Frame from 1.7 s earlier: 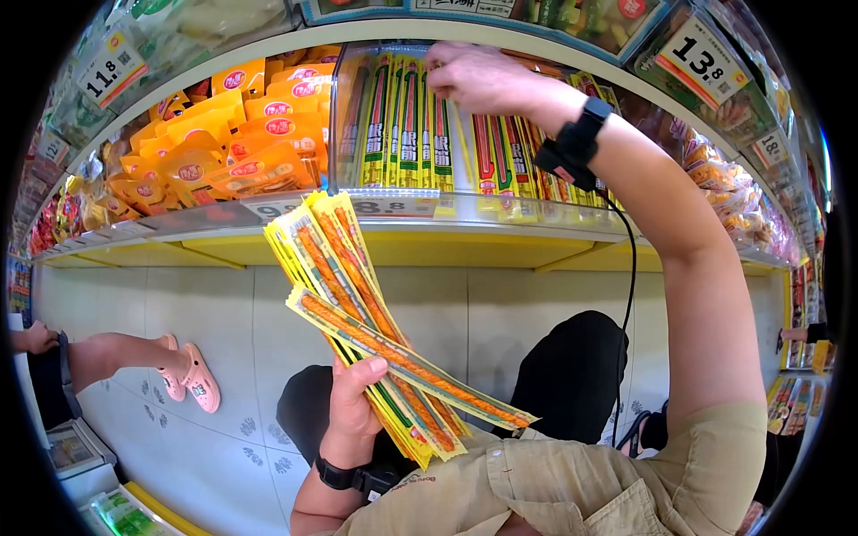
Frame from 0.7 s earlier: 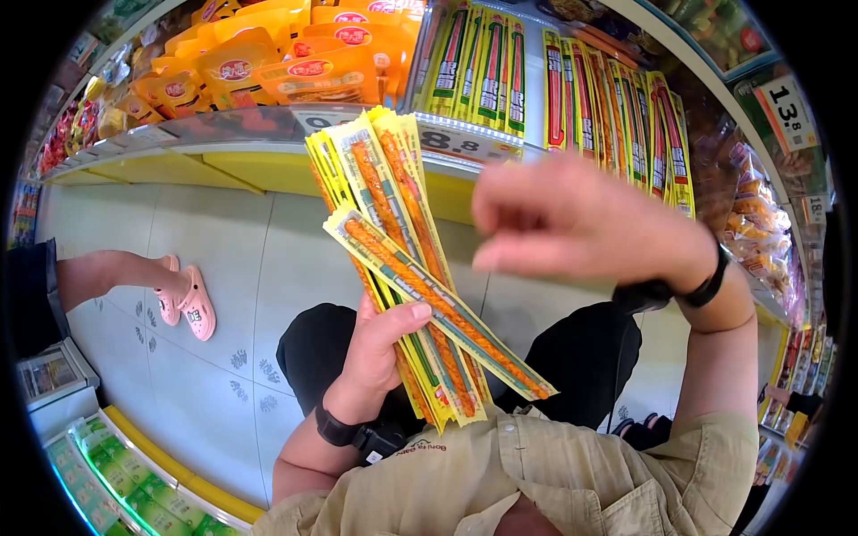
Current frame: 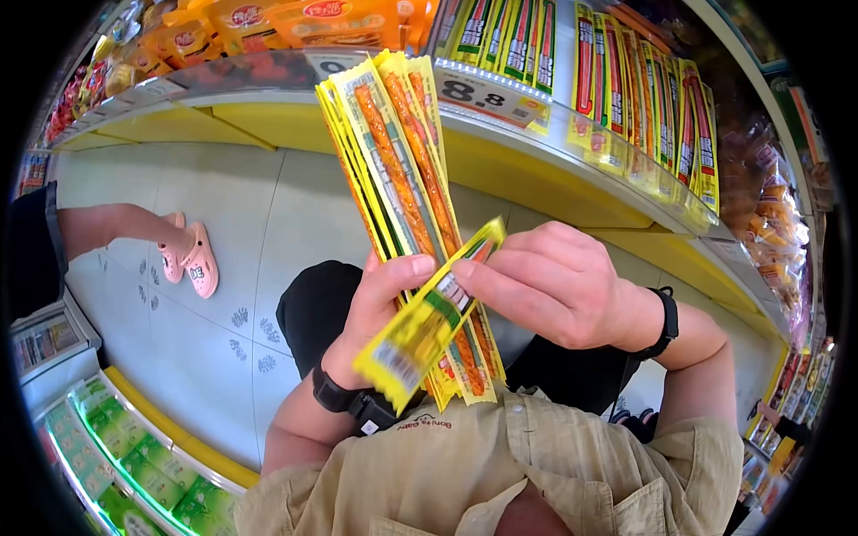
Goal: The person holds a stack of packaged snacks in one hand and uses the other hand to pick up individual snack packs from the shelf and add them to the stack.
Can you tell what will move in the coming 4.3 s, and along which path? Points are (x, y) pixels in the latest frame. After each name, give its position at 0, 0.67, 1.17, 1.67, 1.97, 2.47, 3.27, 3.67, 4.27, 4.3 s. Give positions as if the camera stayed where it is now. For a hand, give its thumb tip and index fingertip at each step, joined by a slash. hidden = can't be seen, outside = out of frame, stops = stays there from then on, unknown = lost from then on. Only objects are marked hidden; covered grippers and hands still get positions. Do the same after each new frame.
stack of long yellow snack packs: (406, 225) (419, 230) (429, 230) (431, 237) (433, 242) (424, 239) (432, 238) stops
yellow snack pack with green label: (442, 297) (466, 281) (518, 330) (717, 151) (560, 17) (502, 21) stops
yellow snack pack with red label: (583, 70) (583, 70) (583, 70) (583, 70) (583, 70) (583, 70) (600, 65) (619, 69) (595, 6) (595, 12)
left hand: (417, 257)/(449, 228) (443, 266)/(449, 226) (452, 267)/(460, 238) (448, 270)/(460, 235) (449, 274)/(464, 243) (442, 273)/(464, 247) stops
right hand: (499, 293)/(477, 278) (483, 289)/(496, 243) (553, 309)/(555, 285) (686, 152)/(691, 99) (587, 18)/outside (524, 37)/(501, 13) (582, 65)/(606, 58) (593, 56)/(611, 60) (628, 34)/(613, 24) (633, 34)/(619, 26)

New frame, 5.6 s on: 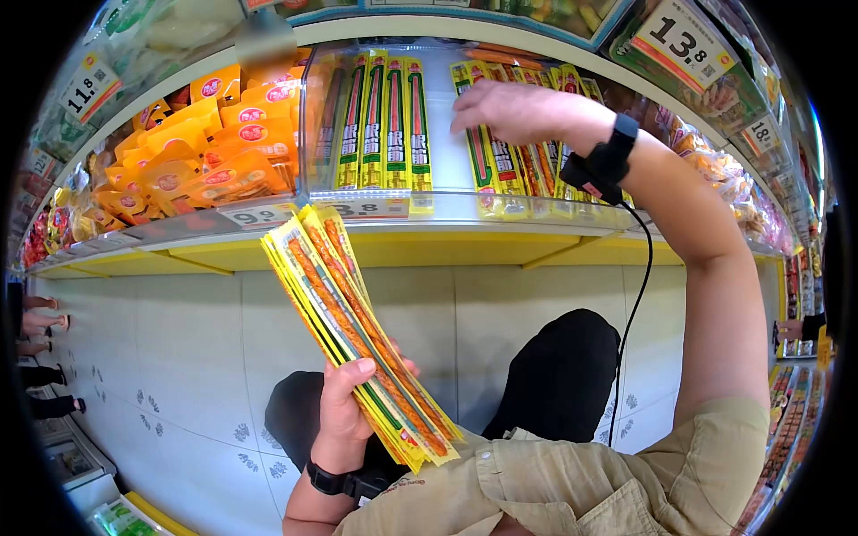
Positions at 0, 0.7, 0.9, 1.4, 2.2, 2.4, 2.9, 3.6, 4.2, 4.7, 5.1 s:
yellow snack pack with green label: (476, 139) (485, 135) (484, 135) (487, 135) (467, 131) (479, 131) (457, 76) (429, 122) (424, 129) stops
yellow snack pack with green label: hidden hidden hidden hidden hidden hidden hidden hidden hidden (394, 295) (451, 338)
left hand: (364, 363)/(387, 339) (358, 367)/(381, 340) (358, 367)/(381, 341) (358, 367)/(382, 340) (357, 367)/(381, 342) (359, 366)/(384, 343) (360, 366)/(384, 341) (357, 370)/(380, 345) (372, 366)/(373, 334) (368, 359)/(372, 317) (366, 362)/(373, 327)
right hand: (497, 123)/(462, 125) (506, 125)/(489, 125) (514, 128)/(489, 129) (518, 135)/(490, 128) (486, 134)/(461, 108) (481, 120)/(465, 116) (442, 63)/(446, 53) (447, 128)/(441, 123) (388, 174)/(395, 174) (370, 316)/(369, 310) (421, 361)/(395, 354)

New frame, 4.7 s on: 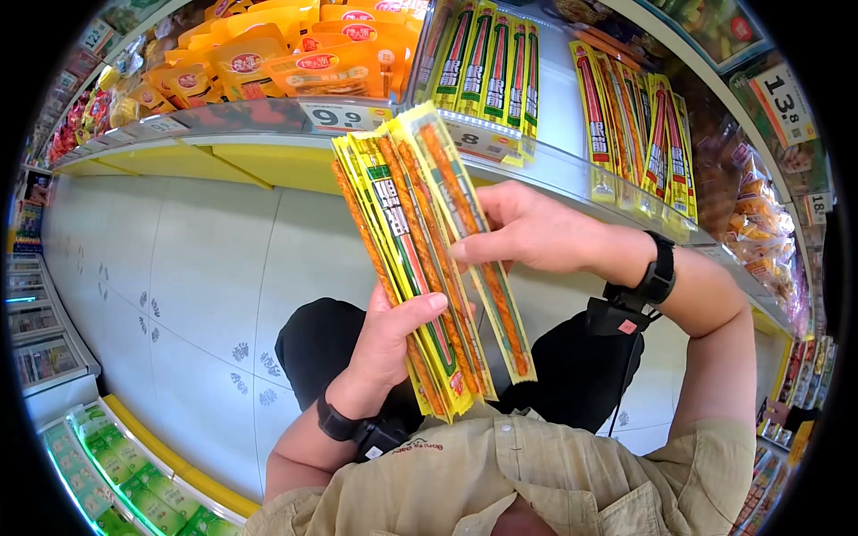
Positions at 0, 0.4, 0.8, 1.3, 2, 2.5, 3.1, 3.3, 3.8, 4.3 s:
stack of long yellow snack packs: (409, 272) (415, 273) (420, 276) (424, 277) (423, 278) (423, 273) (422, 283) (427, 277) (423, 284) (431, 275)
yellow snack pack with green label: (476, 234) (543, 289) (497, 313) (711, 168) (554, 92) (541, 91) stops
yellow snack pack with red label: hidden hidden hidden hidden hidden hidden (458, 227) (413, 284) (483, 307) (480, 298)
yellow snack pack with green label: hidden hidden hidden hidden hidden hidden (474, 221) (422, 276) (460, 309) (463, 313)
left hand: (439, 294)/(444, 252) (432, 298)/(442, 263) (435, 287)/(451, 257) (435, 293)/(455, 281) (432, 295)/(454, 282) (434, 288)/(451, 266) (435, 295)/(451, 257) (432, 293)/(457, 272) (449, 296)/(464, 267) (455, 298)/(463, 265)
right hand: (455, 247)/(447, 243) (510, 306)/(488, 292) (507, 311)/(474, 300) (729, 239)/(710, 180) (579, 113)/(552, 87) (537, 196)/(533, 178) (474, 259)/(462, 238) (492, 268)/(480, 250) (484, 302)/(478, 299) (496, 303)/(477, 289)

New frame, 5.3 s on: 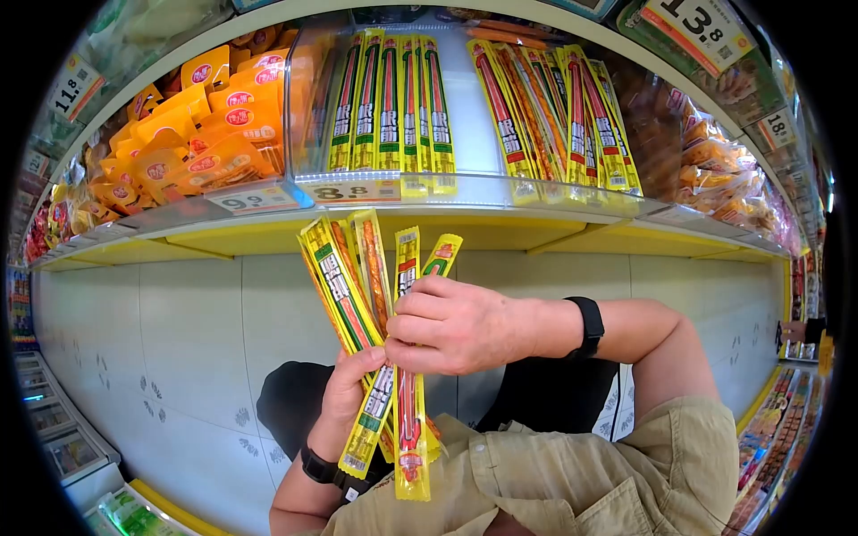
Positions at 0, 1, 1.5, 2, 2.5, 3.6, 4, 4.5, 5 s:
stack of long yellow snack packs: (359, 328) (362, 335) (365, 333) (363, 331) hidden (363, 332) (401, 333) (438, 327) (455, 313)
yellow snack pack with red label: (409, 364) (523, 352) (528, 56) (542, 55) (544, 114) (538, 126) stops
yellow snack pack with green label: (394, 355) (403, 361) (409, 356) (410, 356) hidden (409, 353) (438, 340) (462, 335) (479, 318)
left hand: (371, 345)/(393, 327) (388, 359)/(394, 334) stops
right hand: (416, 355)/(407, 347) (431, 322)/(413, 300) (569, 90)/(551, 70) (564, 73)/(545, 56) (524, 96)/(528, 80) (501, 249)/(508, 258) (417, 299)/(398, 304) (445, 295)/(424, 300) (459, 293)/(443, 289)

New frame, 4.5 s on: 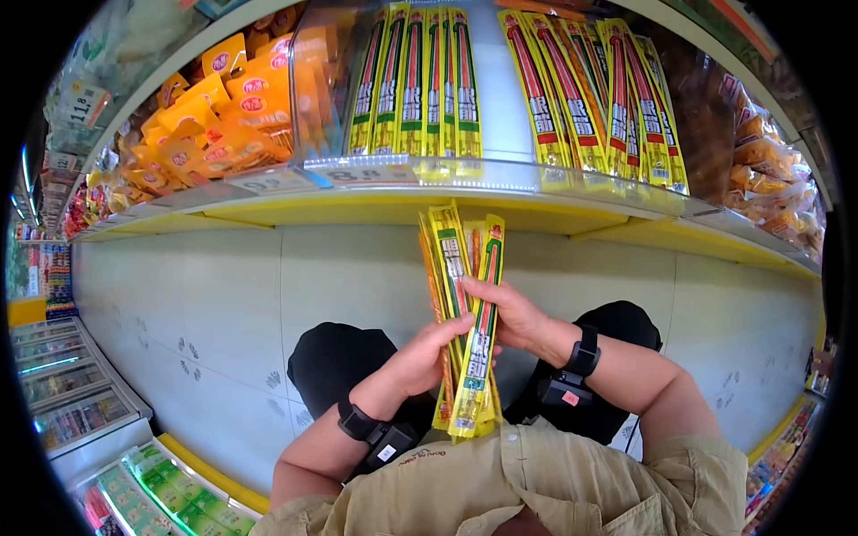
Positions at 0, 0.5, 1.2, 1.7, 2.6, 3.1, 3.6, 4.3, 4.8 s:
stack of long yellow snack packs: (456, 315) (476, 302) (479, 309) (483, 309) (497, 321) (503, 318) (494, 312) stops
yellow snack pack with green label: (480, 326) (497, 311) (499, 311) (492, 296) (327, 111) (377, 78) (369, 97) stops
left hand: (466, 315)/(490, 326) (470, 306)/(483, 310) (480, 317)/(445, 276) (478, 344)/(460, 318) (317, 127)/(333, 89) (374, 94)/(375, 74) (329, 127)/(334, 95) (440, 317)/(427, 288) (466, 300)/(451, 286)
right hand: (465, 283)/(446, 285) (480, 282)/(465, 276) (480, 288)/(465, 276) (498, 277)/(472, 273) (482, 305)/(475, 283) (486, 310)/(475, 278) (482, 305)/(472, 281) (474, 293)/(460, 271) (479, 285)/(461, 264)

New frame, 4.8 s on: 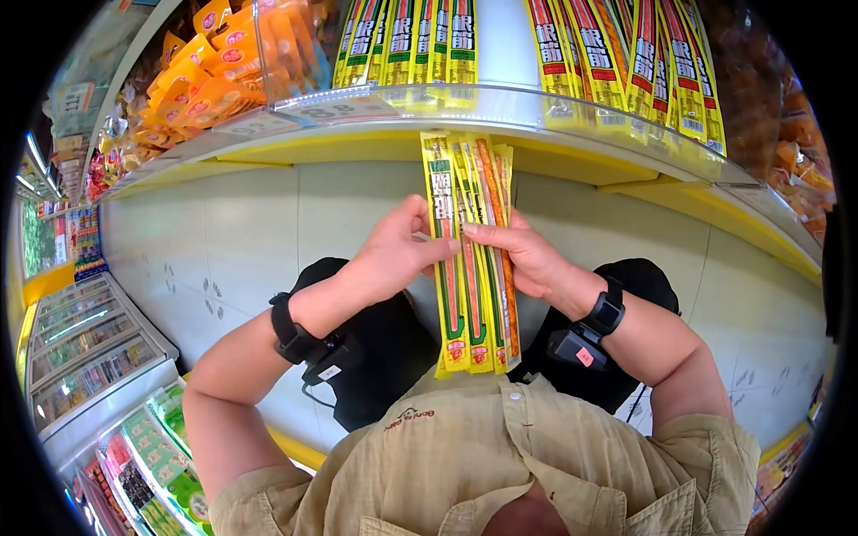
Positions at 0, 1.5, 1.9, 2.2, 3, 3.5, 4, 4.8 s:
stack of long yellow snack packs: (485, 255) (497, 266) (495, 260) (494, 256) (502, 255) (501, 252) (475, 245) (425, 263)
yellow snack pack with green label: (446, 252) (398, 76) outside (347, 9) (388, 18) (396, 21) (396, 21) hidden
left hand: (457, 240)/(444, 224) (408, 137)/(411, 142) (365, 76)/(384, 49) (367, 92)/(347, 48) (374, 61)/(377, 42) (382, 58)/(384, 30) (470, 211)/(495, 209) (442, 254)/(455, 236)
right hand: (470, 224)/(456, 200) (477, 262)/(460, 225) (480, 258)/(465, 218) (480, 253)/(466, 217) (487, 248)/(475, 215) (490, 247)/(473, 212) (479, 227)/(461, 199) (432, 255)/(456, 201)

